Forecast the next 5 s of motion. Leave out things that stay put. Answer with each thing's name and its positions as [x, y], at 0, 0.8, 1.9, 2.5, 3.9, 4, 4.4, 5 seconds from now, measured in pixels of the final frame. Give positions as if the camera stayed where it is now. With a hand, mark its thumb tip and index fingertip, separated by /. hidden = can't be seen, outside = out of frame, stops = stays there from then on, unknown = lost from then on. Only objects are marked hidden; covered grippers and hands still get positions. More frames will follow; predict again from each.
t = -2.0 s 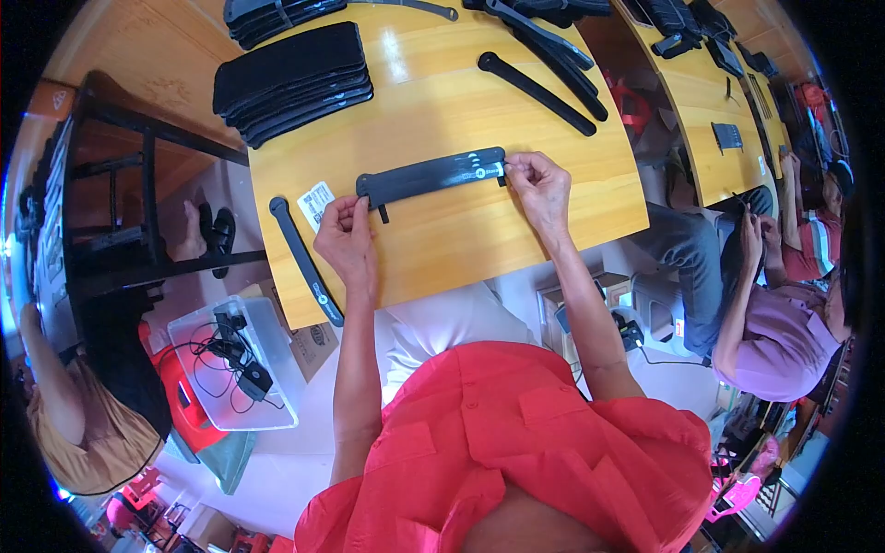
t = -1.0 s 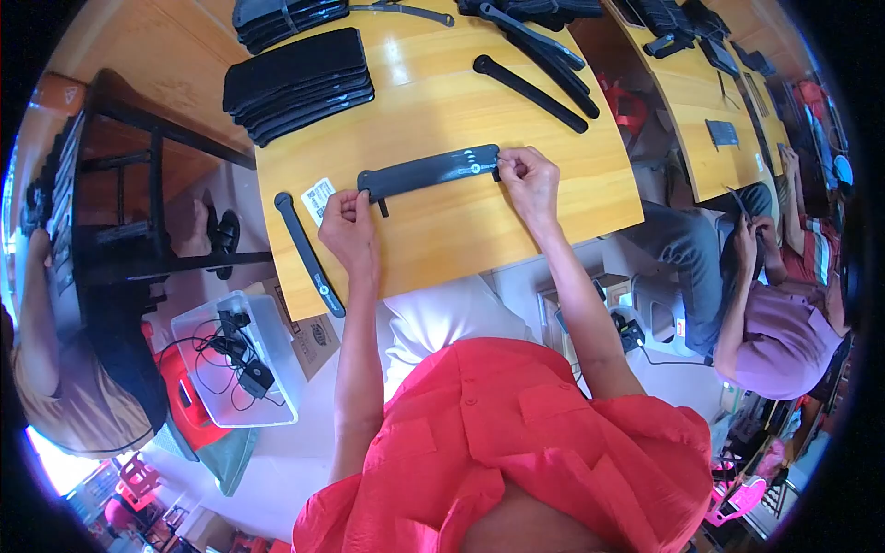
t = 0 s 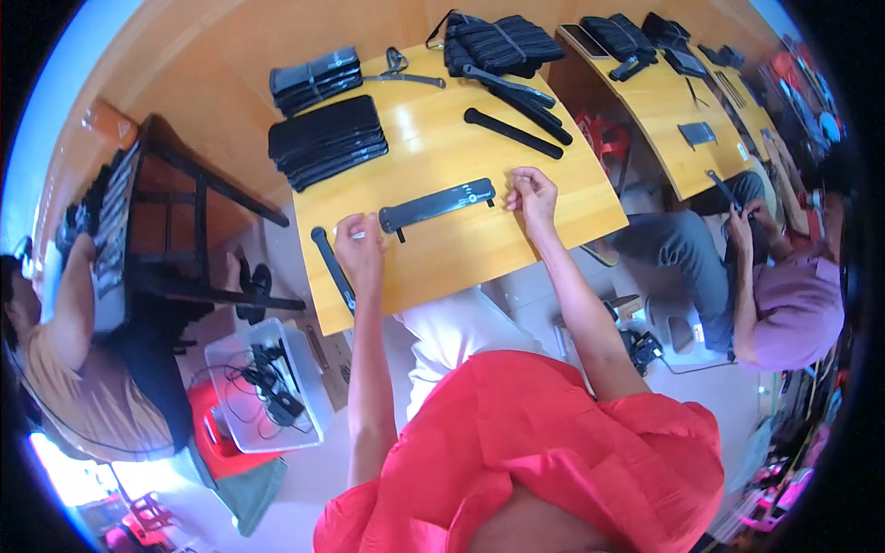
stack of black straps with logo: [335, 270] [335, 270] [335, 270] [351, 277] [373, 264] [370, 264] [366, 274] [364, 277]
left hand: [373, 214]/[366, 214] [249, 313]/[234, 297] [285, 358]/[272, 345] [360, 338]/[373, 329] [430, 283]/[433, 271] [430, 281]/[432, 270] [430, 277]/[430, 269] [432, 284]/[432, 273]
right hand: [513, 179]/[509, 176] [495, 194]/[495, 187] [407, 250]/[408, 210] [382, 318]/[356, 303] [458, 297]/[452, 288] [459, 297]/[450, 286] [458, 287]/[447, 279] [456, 289]/[447, 285]

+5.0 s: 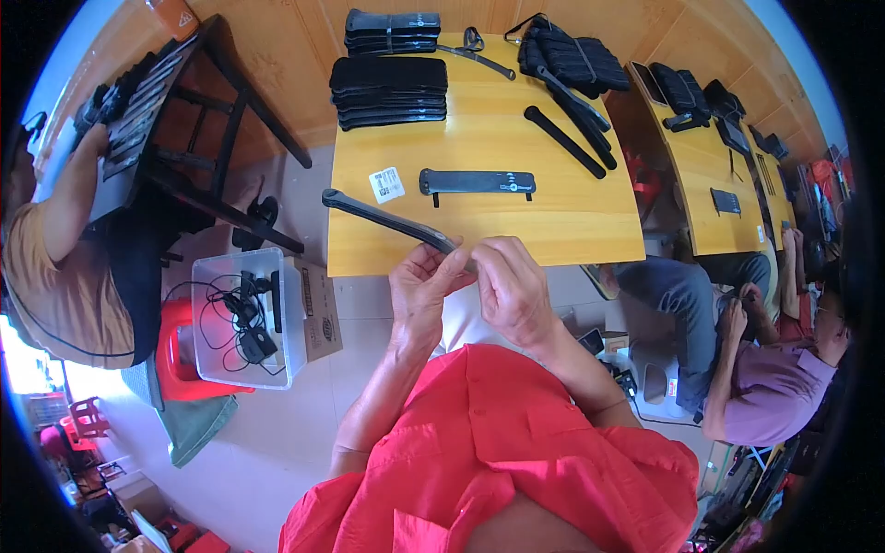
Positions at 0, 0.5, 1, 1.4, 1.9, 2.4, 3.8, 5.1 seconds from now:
stack of black straps with logo: [397, 224] [408, 221] [428, 243] [453, 292] [293, 283] [366, 223] stops
black strap with logo: hidden hidden hidden [500, 265] [550, 241] [595, 217] [480, 261] [476, 196]
left hand: [461, 251]/[460, 242] [461, 257]/[460, 248] [462, 290]/[439, 306] [413, 323]/[397, 350] [236, 331]/[240, 365] [373, 267]/[395, 284] [435, 271]/[439, 266] [419, 197]/[417, 195]
right hand: [484, 262]/[479, 254] [484, 269]/[479, 262] [472, 289]/[469, 286] [530, 256]/[528, 254] [680, 217]/[679, 215] [667, 229]/[666, 223] [548, 249]/[544, 250] [533, 196]/[534, 195]

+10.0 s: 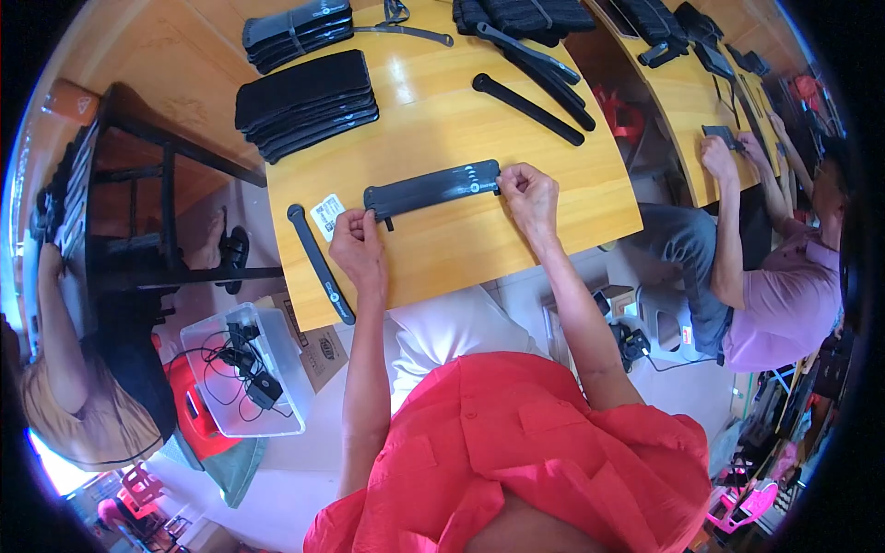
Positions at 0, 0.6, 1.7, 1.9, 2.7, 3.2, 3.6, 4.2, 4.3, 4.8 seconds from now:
stack of black straps with logo: [319, 265] [319, 265] [319, 265] [319, 265] [326, 266] [365, 253] [379, 239] [385, 239] [382, 237] [367, 238]
left hand: [369, 213]/[368, 217] [366, 208]/[361, 216] [422, 229]/[380, 191] [424, 221]/[374, 187] [333, 333]/[349, 321] [409, 288]/[418, 264] [443, 295]/[437, 258] [447, 289]/[443, 258] stops
right hand: [502, 179]/[504, 180] [499, 174]/[502, 176] [458, 213]/[471, 167] [480, 198]/[494, 156] [362, 316]/[339, 302] [442, 312]/[431, 293] [480, 303]/[467, 292] [481, 304]/[473, 296] [483, 301]/[472, 294] [479, 298]/[473, 288]

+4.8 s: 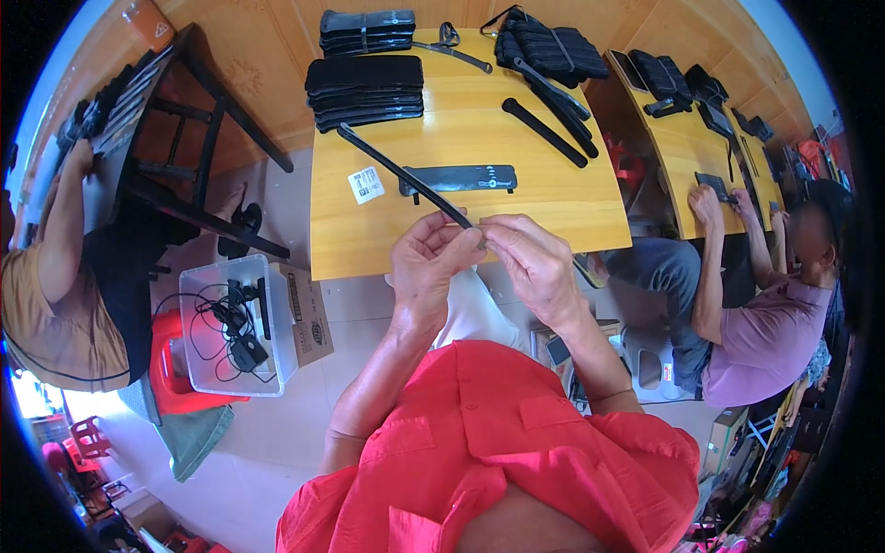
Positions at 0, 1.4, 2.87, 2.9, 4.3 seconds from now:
stack of black straps with logo: [412, 181] [434, 194] [434, 242] [428, 242] [318, 217]
left hand: [473, 231]/[463, 212] [469, 232]/[478, 218] [449, 282]/[438, 298] [449, 283]/[441, 303] [304, 265]/[320, 278]
right hand: [493, 245]/[492, 230] [502, 249]/[498, 233] [465, 280]/[460, 279] [463, 281]/[459, 282] [619, 216]/[622, 230]

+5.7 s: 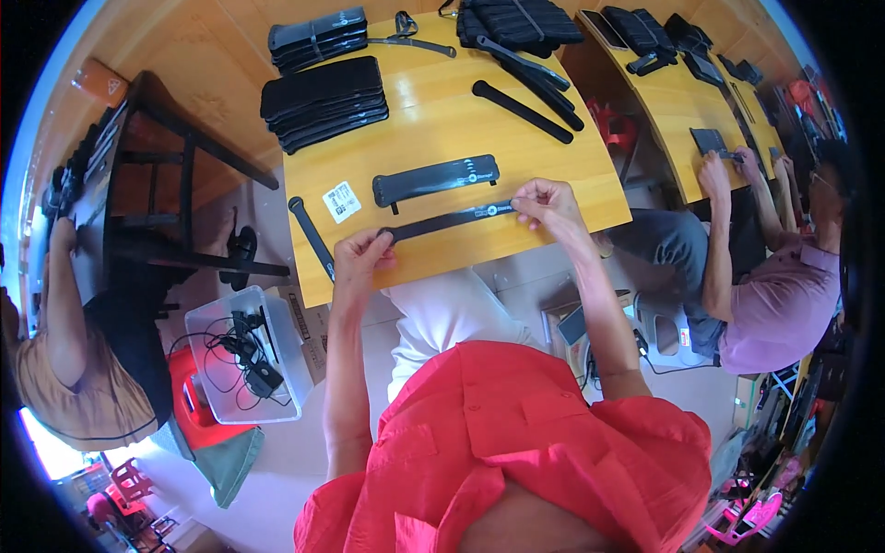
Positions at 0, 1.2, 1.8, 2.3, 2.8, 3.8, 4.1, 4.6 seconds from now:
black strap with logo: [449, 220] [440, 190] stops
left hand: [389, 235]/[395, 240] [377, 207]/[375, 203] stops
right hand: [513, 202]/[515, 202] [500, 179]/[499, 176] stops

